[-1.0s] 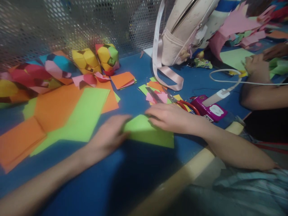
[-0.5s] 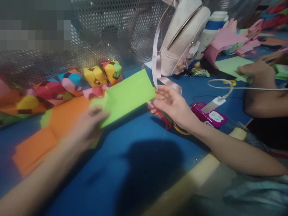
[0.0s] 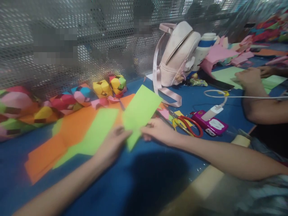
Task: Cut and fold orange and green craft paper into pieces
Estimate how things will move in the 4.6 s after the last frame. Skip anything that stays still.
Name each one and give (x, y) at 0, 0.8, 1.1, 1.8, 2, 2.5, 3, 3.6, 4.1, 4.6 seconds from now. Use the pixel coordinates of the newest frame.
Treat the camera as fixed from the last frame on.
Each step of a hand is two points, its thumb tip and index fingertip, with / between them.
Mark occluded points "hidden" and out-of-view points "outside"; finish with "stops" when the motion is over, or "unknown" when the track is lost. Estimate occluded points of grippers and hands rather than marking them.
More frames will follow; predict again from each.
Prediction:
folded lime green paper sheet: (140, 113) (136, 121) (142, 134) (145, 149) (143, 134) (138, 121) (138, 121) stops
left hand: (135, 130)/(132, 128) (128, 125)/(127, 134) (129, 140)/(132, 140) (127, 151)/(136, 147) (131, 140)/(134, 143) (133, 134)/(129, 138) (132, 136)/(128, 129) (131, 137)/(129, 136) (132, 136)/(130, 139) (133, 137)/(133, 139)
right hand: (139, 131)/(142, 135) (141, 133)/(139, 135) (150, 125)/(146, 132) (154, 145)/(154, 143) (148, 137)/(152, 142) (148, 132)/(157, 134) (150, 133)/(155, 132) (152, 133)/(150, 132) (151, 133)/(145, 123) (148, 133)/(139, 133)

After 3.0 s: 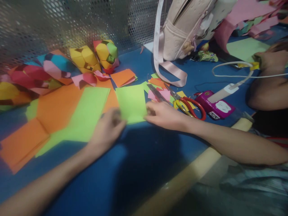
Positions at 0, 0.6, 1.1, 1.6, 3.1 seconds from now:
left hand: (126, 120)/(121, 112) (124, 122)/(122, 121) (125, 121)/(124, 123) (126, 121)/(127, 123) (137, 138)/(139, 129)
right hand: (147, 117)/(152, 116) (148, 117)/(146, 115) (148, 117)/(140, 105) (144, 117)/(133, 117) (150, 125)/(147, 125)

